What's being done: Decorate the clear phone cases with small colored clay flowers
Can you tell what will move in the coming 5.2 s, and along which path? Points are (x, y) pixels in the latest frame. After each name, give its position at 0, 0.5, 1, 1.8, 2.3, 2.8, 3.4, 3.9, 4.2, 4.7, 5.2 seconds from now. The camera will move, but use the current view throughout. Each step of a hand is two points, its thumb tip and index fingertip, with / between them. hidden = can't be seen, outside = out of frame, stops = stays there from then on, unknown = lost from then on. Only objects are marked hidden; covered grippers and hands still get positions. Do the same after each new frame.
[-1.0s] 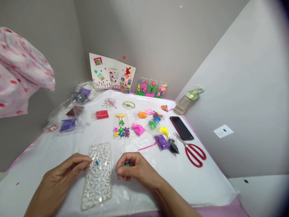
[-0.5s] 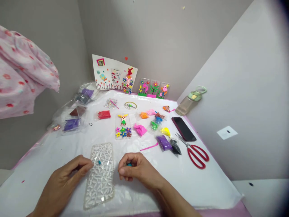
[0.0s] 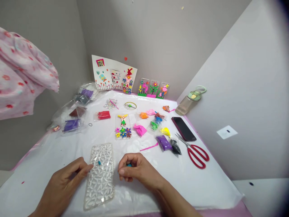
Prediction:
clear textured phone case: (100, 175) (100, 175) (100, 175) (100, 175) (100, 175) (88, 177) (91, 175) stops
teal clay lump: (130, 165) (129, 166) (129, 167) (128, 166) (129, 165) (123, 177) (119, 168) (116, 172) (116, 171) (116, 177) (116, 177)
left hand: (93, 165)/(86, 177) (96, 168)/(95, 165) (99, 170)/(97, 166) (110, 177)/(112, 171) (99, 183)/(97, 186) (74, 172)/(79, 168) (93, 174)/(93, 179) (113, 174)/(116, 174) (110, 171)/(111, 176) (86, 168)/(93, 165) (85, 168)/(89, 171)
right hand: (117, 174)/(120, 172) (117, 176)/(121, 173) (116, 178)/(120, 175) (115, 174)/(116, 166) (118, 166)/(117, 168) (109, 184)/(105, 186) (116, 167)/(113, 171) (116, 168)/(115, 167) (114, 172)/(114, 173) (115, 174)/(115, 177) (115, 173)/(116, 178)

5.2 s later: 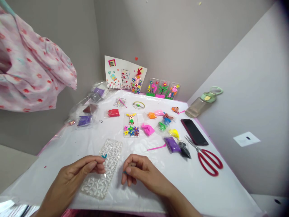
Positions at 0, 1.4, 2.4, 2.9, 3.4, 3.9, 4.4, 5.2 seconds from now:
clear textured phone case: (103, 169) (103, 169) (103, 169) (103, 169) (102, 167) (101, 158) (97, 160) (102, 159)
teal clay lump: (125, 172) (125, 173) hidden hidden hidden (128, 162) (128, 164) (130, 157)
left hand: (97, 161)/(99, 164) (98, 161)/(96, 167) (103, 162)/(102, 160) (103, 164)/(101, 159) (96, 174)/(96, 153) (104, 162)/(107, 152) (121, 166)/(125, 168) (96, 163)/(100, 158)
right hand: (125, 168)/(125, 173) (123, 169)/(124, 174) (124, 170)/(124, 175) (123, 170)/(124, 175) (124, 170)/(124, 176) (124, 167)/(123, 163) (124, 166)/(123, 169) (129, 160)/(124, 158)

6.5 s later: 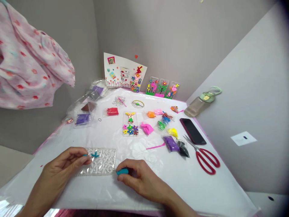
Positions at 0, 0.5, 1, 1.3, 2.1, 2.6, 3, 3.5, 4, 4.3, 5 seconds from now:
teal clay lump: (123, 172) (122, 172) (122, 173) (122, 173) (122, 173) (124, 165) (123, 170) (123, 172) (124, 171) (123, 169) (122, 163)
left hand: (85, 155)/(84, 155) (87, 155)/(86, 152) (88, 158)/(89, 155) (91, 162)/(91, 157) (91, 162)/(92, 157) (87, 162)/(88, 157) (116, 170)/(122, 168) (115, 170)/(118, 173) (100, 168)/(105, 165) (98, 171)/(100, 167) (87, 176)/(89, 174)
right hand: (119, 179)/(114, 177) (119, 179)/(114, 178) (119, 179)/(114, 178) (119, 180)/(114, 179) (119, 180)/(114, 179) (121, 171)/(116, 167) (119, 174)/(120, 170) (117, 179)/(120, 175) (122, 174)/(124, 171) (122, 172)/(124, 169) (127, 154)/(119, 152)

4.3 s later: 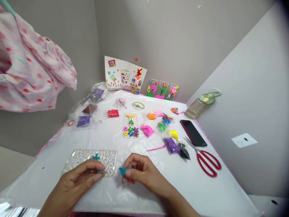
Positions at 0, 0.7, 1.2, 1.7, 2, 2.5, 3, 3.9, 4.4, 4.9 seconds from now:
clear textured phone case: (89, 160) (91, 161) (98, 156) stops
teal clay lump: (124, 171) (120, 165) (118, 163) (120, 162) (119, 158) (117, 161) (116, 168) (118, 162) stops
left hand: (99, 173)/(100, 169) (88, 178)/(90, 176) (82, 160)/(77, 171) (94, 155)/(94, 154) (95, 156)/(98, 153) (111, 164)/(113, 160) (106, 159)/(105, 161) (89, 152)/(87, 166) (91, 154)/(88, 163) (96, 156)/(97, 154)
right hand: (123, 174)/(125, 171) (127, 156)/(119, 154) (123, 167)/(112, 167) (123, 167)/(113, 167) (117, 164)/(115, 163) (115, 166)/(117, 161) (115, 176)/(117, 167) (117, 168)/(119, 164) stops

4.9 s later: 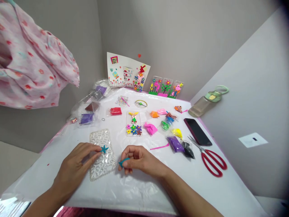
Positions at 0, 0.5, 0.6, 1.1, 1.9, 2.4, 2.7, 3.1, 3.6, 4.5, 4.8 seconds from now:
teal clay lump: (124, 162) (124, 161) (124, 161) (123, 161) (139, 141) (146, 138) stops
bag of yellow clay: (177, 133) (177, 133) (177, 133) (177, 133) (177, 133) (177, 133) (177, 133) (177, 133) (177, 127) (134, 148) (135, 148)
left hand: (100, 154)/(100, 152) (102, 154)/(101, 153) (102, 154)/(101, 153) (97, 151)/(97, 147) (103, 119)/(105, 118) (101, 121)/(106, 121) (104, 124)/(107, 125) (104, 123)/(106, 120) (101, 131)/(102, 127) (120, 153)/(124, 147) (119, 156)/(118, 160)
right hand: (121, 166)/(123, 163) (120, 166)/(122, 164) (120, 166)/(122, 164) (120, 164)/(121, 163) (137, 147)/(139, 143) (159, 131)/(156, 132) (199, 121)/(192, 129) (180, 133)/(176, 124) (174, 130)/(177, 125) (131, 156)/(132, 148) (134, 152)/(135, 146)

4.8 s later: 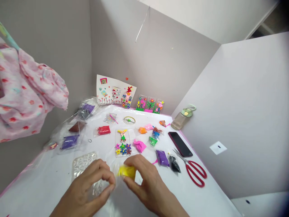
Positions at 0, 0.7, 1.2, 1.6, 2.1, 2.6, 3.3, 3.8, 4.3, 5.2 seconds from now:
bag of yellow clay: (127, 172) (168, 145) (165, 149) stops
left hand: (110, 184)/(109, 189) (74, 166)/(69, 177) (80, 171)/(75, 179) (80, 172)/(75, 184) (84, 172)/(82, 175) (88, 174)/(87, 176) (89, 179)/(92, 177) (89, 179)/(93, 177) (89, 180)/(92, 177) (89, 178)/(90, 176)
right hand: (125, 176)/(126, 170) (166, 145)/(167, 142) (149, 153)/(146, 146) (116, 177)/(112, 175) (118, 173)/(115, 172) (118, 173)/(115, 173) (117, 175)/(115, 176) stops

